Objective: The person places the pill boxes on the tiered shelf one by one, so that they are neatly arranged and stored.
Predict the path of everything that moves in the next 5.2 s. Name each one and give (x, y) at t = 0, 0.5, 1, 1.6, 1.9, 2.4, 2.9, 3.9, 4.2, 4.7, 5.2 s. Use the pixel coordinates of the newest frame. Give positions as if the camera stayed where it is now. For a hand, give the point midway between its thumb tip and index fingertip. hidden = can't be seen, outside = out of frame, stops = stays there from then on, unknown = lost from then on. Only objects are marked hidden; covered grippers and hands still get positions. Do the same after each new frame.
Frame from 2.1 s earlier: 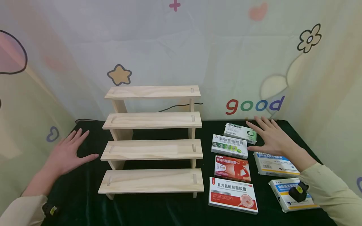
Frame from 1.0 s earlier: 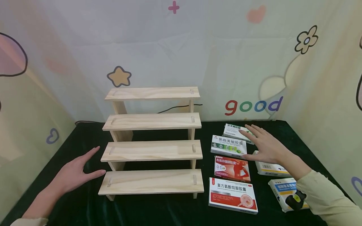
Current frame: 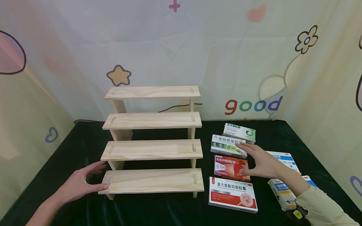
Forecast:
small red pill box: (231, 168) (231, 168) (231, 169) (231, 168) (232, 167) (234, 163) (233, 150) (229, 127) (226, 122) (211, 114) (196, 109)
left hand: (114, 167) (114, 172) (115, 175) stops
right hand: (235, 154) (234, 161) (235, 165) (234, 165) (235, 164) (237, 160) (235, 147) (234, 128) (232, 122) (219, 114) (204, 110)

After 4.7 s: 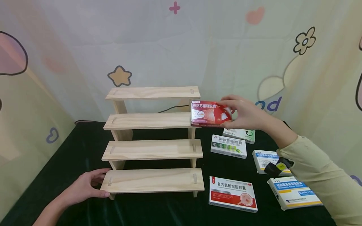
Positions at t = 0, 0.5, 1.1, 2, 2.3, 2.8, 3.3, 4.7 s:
small red pill box: (211, 114) (196, 109) (180, 107) (159, 93) (156, 93) (146, 95) (138, 92) (133, 90)
right hand: (218, 114) (204, 110) (190, 107) (169, 94) (166, 94) (157, 95) (151, 93) (145, 91)

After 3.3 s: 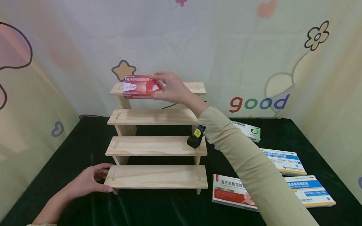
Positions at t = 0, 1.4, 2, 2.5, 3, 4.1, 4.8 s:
small red pill box: (143, 87) (138, 85) stops
right hand: (155, 89) (149, 87) (147, 87) (147, 88) (151, 87) (199, 110) (223, 134)

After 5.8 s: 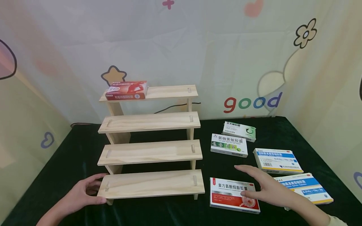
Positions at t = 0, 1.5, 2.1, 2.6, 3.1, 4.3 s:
large white and red pill box: (234, 195) (235, 193) (235, 180) (232, 162) (223, 148) (194, 120)
right hand: (235, 174) (241, 191) (241, 178) (240, 162) (233, 148) (208, 120)

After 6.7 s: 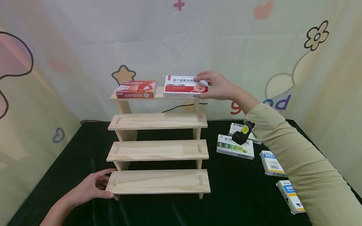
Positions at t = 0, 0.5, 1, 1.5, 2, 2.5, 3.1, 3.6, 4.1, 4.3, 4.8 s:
right hand: (197, 91) (195, 91) (192, 90) (192, 90) (199, 90) (206, 92) (213, 96) (219, 103) (229, 112) (232, 117) (236, 127)

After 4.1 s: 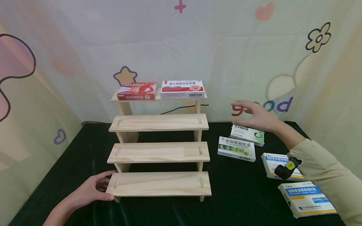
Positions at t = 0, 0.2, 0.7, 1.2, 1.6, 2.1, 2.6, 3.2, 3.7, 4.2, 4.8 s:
white pill box with green picture band: (236, 149) (236, 149) (236, 149) (236, 149) (236, 149) (236, 149) (235, 148) (235, 149) (238, 148) (238, 142) (240, 130)
right hand: (230, 113) (234, 119) (238, 130) (240, 138) (240, 142) (240, 144) (238, 146) (237, 148) (240, 146) (241, 141) (243, 131)

